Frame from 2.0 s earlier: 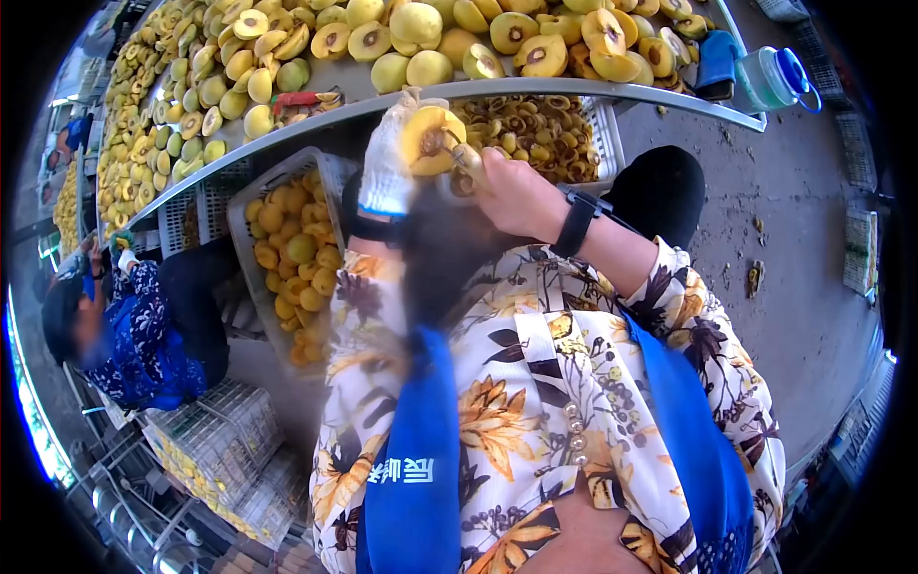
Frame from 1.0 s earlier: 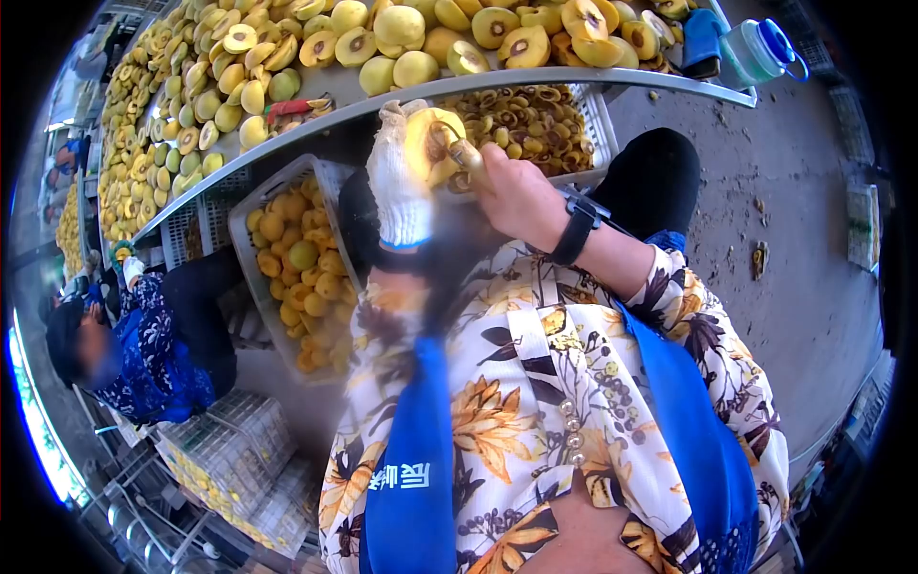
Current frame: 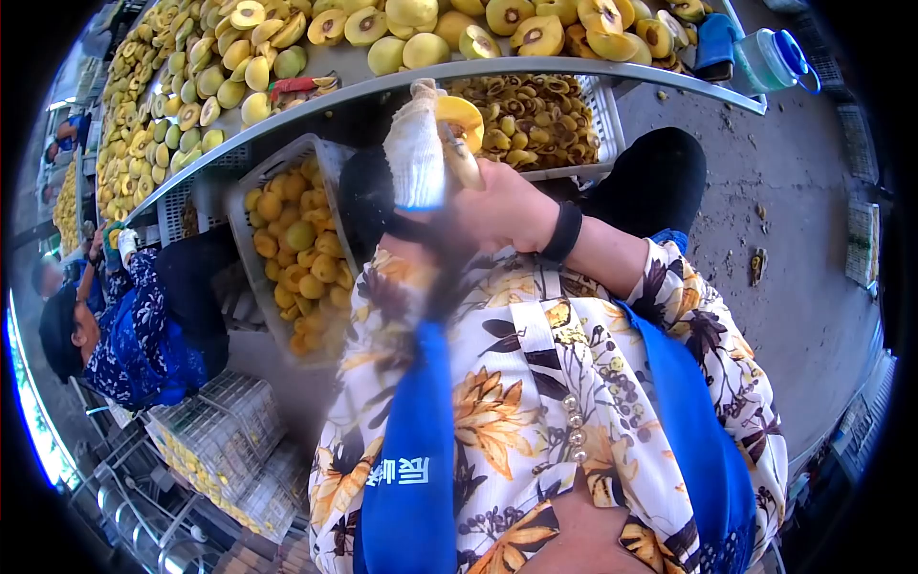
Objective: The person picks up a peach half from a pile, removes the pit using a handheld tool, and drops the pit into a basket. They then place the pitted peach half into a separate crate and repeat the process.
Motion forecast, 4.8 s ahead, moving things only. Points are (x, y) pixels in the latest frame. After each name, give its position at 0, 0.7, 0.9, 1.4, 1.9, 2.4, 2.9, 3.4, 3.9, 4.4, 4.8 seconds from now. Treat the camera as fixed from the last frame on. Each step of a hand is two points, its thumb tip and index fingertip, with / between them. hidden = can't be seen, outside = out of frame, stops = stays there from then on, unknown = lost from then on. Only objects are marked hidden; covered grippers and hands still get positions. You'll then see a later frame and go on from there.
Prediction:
wooden-handled pitting tool: (463, 162) (522, 145) (516, 158) (517, 164) (502, 126) (462, 122) (472, 164) (454, 160) (462, 170) (490, 161) (479, 172)
large yellow peach half: (456, 125) (300, 207) hidden hidden hidden hidden hidden hidden hidden hidden hidden
pale yellow peach half: (387, 56) hidden hidden hidden (347, 58) (432, 104) (448, 147) (451, 131) (458, 139) (302, 211) hidden
left hand: (419, 94)/(440, 94) (265, 178)/(285, 189) (288, 140)/(282, 150) (390, 72)/(385, 60) (301, 53)/(354, 46) (381, 74)/(429, 74) (428, 87)/(466, 107) (417, 96)/(436, 96) (432, 102)/(451, 102) (279, 181)/(294, 187) (394, 34)/(370, 20)
right hand: (457, 204)/(452, 195) (505, 179)/(505, 175) (513, 187)/(509, 174) (519, 200)/(513, 191) (500, 150)/(505, 133) (477, 156)/(490, 140) (487, 186)/(493, 174) (453, 201)/(456, 195) (458, 215)/(457, 208) (487, 188)/(495, 185) (489, 198)/(482, 177)

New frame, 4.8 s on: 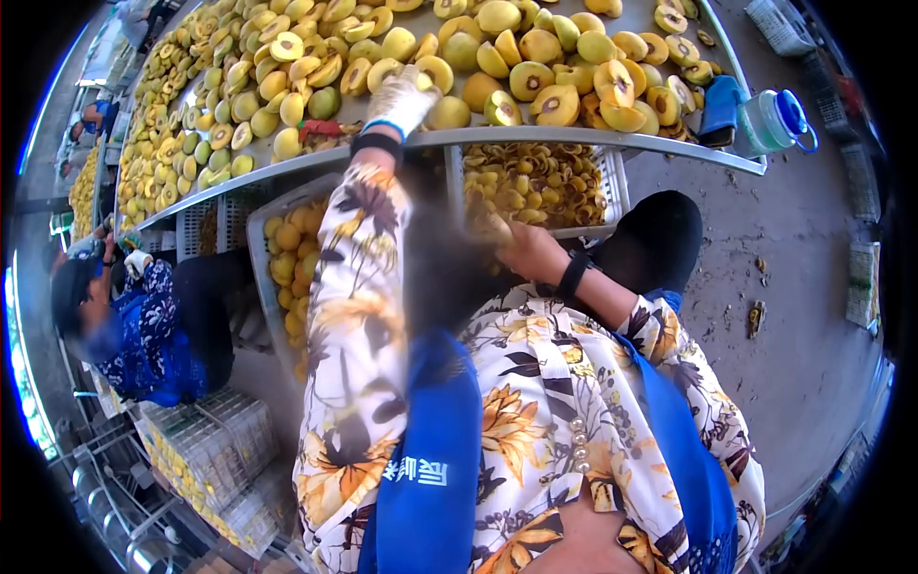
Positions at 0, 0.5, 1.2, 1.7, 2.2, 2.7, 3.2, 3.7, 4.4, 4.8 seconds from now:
wooden-handled pitting tool: (496, 227) (475, 188) (478, 203) (467, 216) (464, 227) (497, 236) (526, 212) (510, 137) (473, 211) (475, 217)
round yellow peach half: (413, 82) (412, 158) (454, 184) (465, 188) (469, 194) hidden hidden hidden hidden hidden
yellow peach half: (433, 75) (433, 75) (433, 75) (433, 75) (433, 75) (433, 75) (442, 108) (454, 152) (454, 198) (453, 183)
left hand: (430, 87)/(409, 70) (356, 123)/(421, 125) (408, 122)/(463, 149) (434, 161)/(446, 161) (442, 159)/(455, 156) (319, 222)/(309, 224) (452, 73)/(437, 55) (448, 149)/(437, 129) (464, 172)/(466, 175) (427, 139)/(445, 140)
right hand: (504, 252)/(499, 232) (481, 215)/(491, 206) (490, 241)/(487, 235) (468, 254)/(468, 245) (461, 263)/(458, 257) (488, 257)/(492, 256) (513, 231)/(518, 224) (482, 150)/(480, 144) (476, 244)/(484, 226) (469, 247)/(478, 241)

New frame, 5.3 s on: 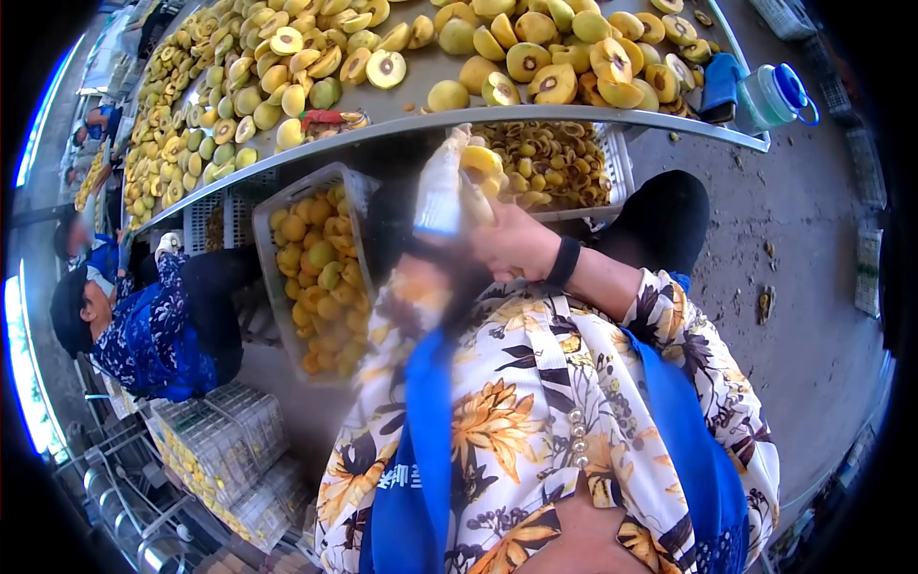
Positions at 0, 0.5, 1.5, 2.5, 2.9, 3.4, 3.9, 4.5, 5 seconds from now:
wooden-handled pitting tool: (478, 202) (513, 206) (463, 158) (480, 182) (472, 187) (478, 192) (518, 188) (519, 109) (493, 158)
yellow-green peach half: (448, 96) (448, 96) (423, 146) (463, 160) (468, 161) (344, 200) hidden hidden hidden
greenish peach half: (501, 90) (501, 90) (501, 90) (501, 90) (501, 90) (501, 90) (501, 90) (477, 121) (472, 145)
left hand: (460, 136)/(476, 134) (322, 246)/(306, 261) (382, 114)/(419, 114) (453, 113)/(485, 131) (443, 128)/(464, 136) (318, 178)/(346, 178) (499, 84)/(477, 79) (475, 122)/(470, 93) (429, 122)/(454, 113)
right hand: (473, 240)/(468, 229) (505, 224)/(510, 225) (469, 181)/(478, 167) (489, 209)/(493, 190) (475, 228)/(469, 212) (478, 232)/(476, 226) (518, 207)/(521, 208) (489, 127)/(490, 118) (487, 186)/(506, 177)

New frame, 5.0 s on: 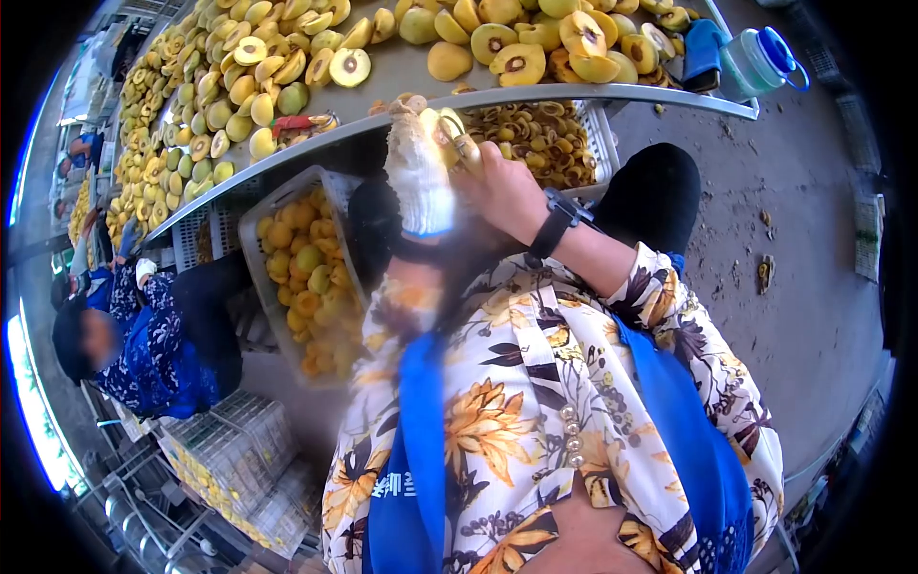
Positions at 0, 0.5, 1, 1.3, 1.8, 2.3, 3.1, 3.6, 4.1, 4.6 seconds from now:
wooden-handled pitting tool: (465, 148) (467, 156) (477, 170) (466, 174) (480, 179) (469, 182) (511, 190) (458, 154) (472, 182) (466, 178)
greenish peach half: (443, 136) (449, 136) (464, 146) (458, 146) (475, 150) (396, 151) hidden hidden hidden hidden
orange-yellow peach half: (449, 60) (449, 60) (449, 60) (449, 60) (449, 60) (449, 60) (434, 106) (423, 146) (434, 175) (438, 167)
left hand: (393, 119)/(420, 105) (420, 102)/(438, 96) (447, 105)/(462, 106) (425, 119)/(444, 125) (461, 115)/(475, 121) (368, 127)/(391, 132) (465, 61)/(446, 49) (395, 99)/(435, 113) (437, 109)/(466, 140) (429, 108)/(471, 148)
right hand: (460, 177)/(480, 166) (468, 185)/(484, 177) (481, 196)/(490, 186) (469, 200)/(471, 190) (481, 217)/(479, 214) (477, 224)/(467, 219) (505, 213)/(516, 191) (466, 180)/(470, 159) (485, 204)/(487, 189) (470, 203)/(475, 184)

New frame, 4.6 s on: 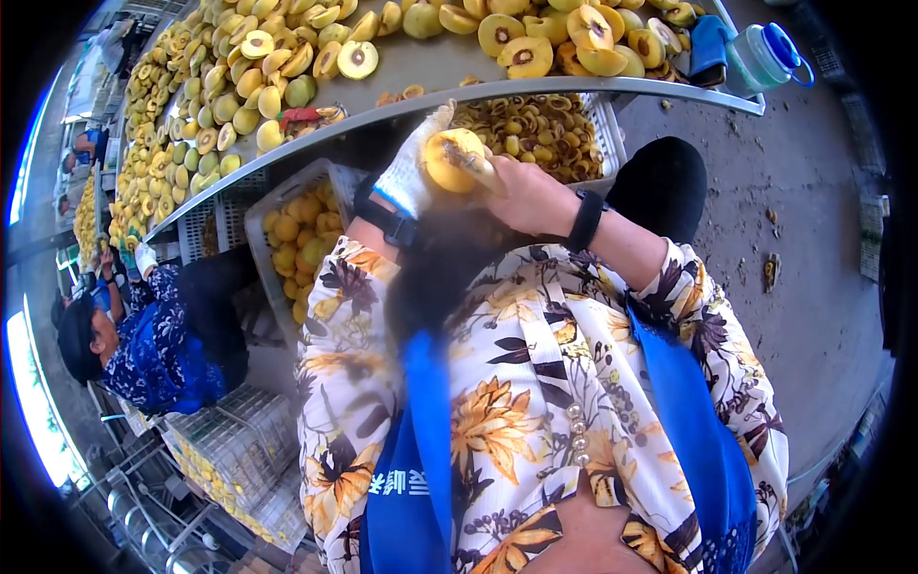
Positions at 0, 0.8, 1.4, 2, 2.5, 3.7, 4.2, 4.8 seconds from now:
wooden-handled pitting tool: (480, 171) (504, 128) (499, 150) (504, 154) (502, 174) (497, 177) (500, 176) (494, 166)
orange-yellow peach half: (453, 159) (472, 156) (486, 138) (493, 142) (487, 159) (489, 145) (496, 145) (399, 150)
left hand: (444, 101)/(486, 141) (429, 99)/(478, 128) (448, 115)/(471, 110) (457, 112)/(480, 114) (462, 115)/(485, 124) (461, 121)/(473, 127) (461, 111)/(485, 122) (361, 126)/(392, 138)
right hand: (485, 196)/(489, 177) (481, 153)/(492, 126) (497, 180)/(512, 166) (509, 184)/(517, 169) (517, 201)/(517, 177) (501, 199)/(501, 199) (500, 218)/(494, 210) (497, 208)/(483, 197)

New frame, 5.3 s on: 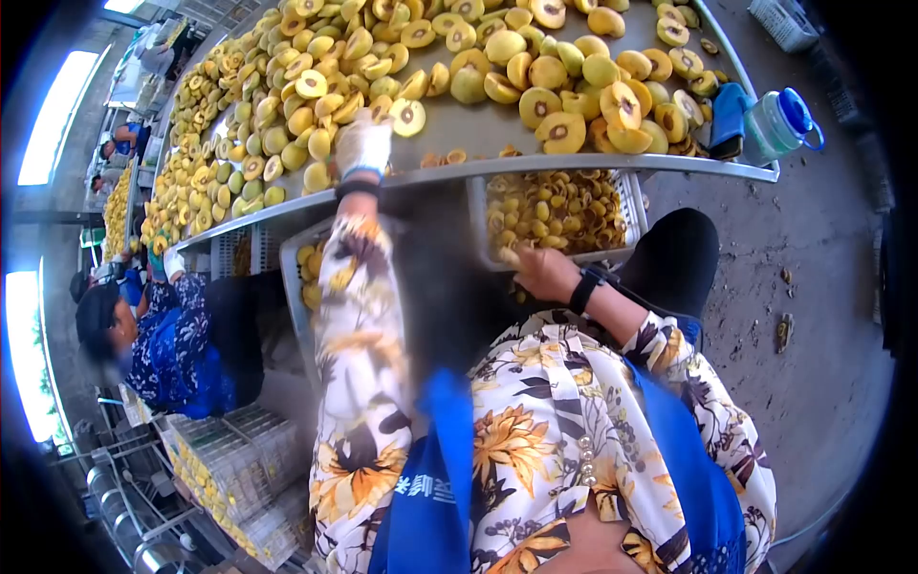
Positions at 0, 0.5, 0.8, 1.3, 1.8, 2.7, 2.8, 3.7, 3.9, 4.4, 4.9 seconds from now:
wooden-handled pitting tool: (511, 257) (532, 169) (508, 196) (527, 219) (525, 238) (529, 255) (531, 258) (558, 228) (589, 231) (573, 171) (534, 197)
pale peach half with dark pit: (406, 118) (491, 154) (486, 196) (510, 207) (523, 215) (530, 224) (532, 225) hidden hidden hidden hidden
golden peach half with reddish pit: (561, 133) (561, 133) (561, 133) (561, 133) (561, 133) (561, 133) (561, 133) (561, 133) (554, 144) (533, 180) (521, 216)
left hand: (391, 118)/(371, 120) (491, 153)/(476, 133) (458, 181)/(487, 172) (482, 196)/(495, 181) (497, 186)/(511, 185) (523, 199)/(524, 189) (515, 190)/(523, 188) (570, 143)/(541, 125) (582, 137)/(556, 118) (530, 199)/(510, 142) (539, 224)/(524, 207)
right hand: (516, 274)/(519, 264) (515, 193)/(525, 158) (496, 216)/(511, 191) (525, 249)/(542, 237) (526, 262)/(534, 254) (524, 290)/(524, 283) (525, 292)/(525, 284) (555, 254)/(560, 246) (579, 248)/(582, 235) (552, 181)/(544, 180) (529, 222)/(530, 193)

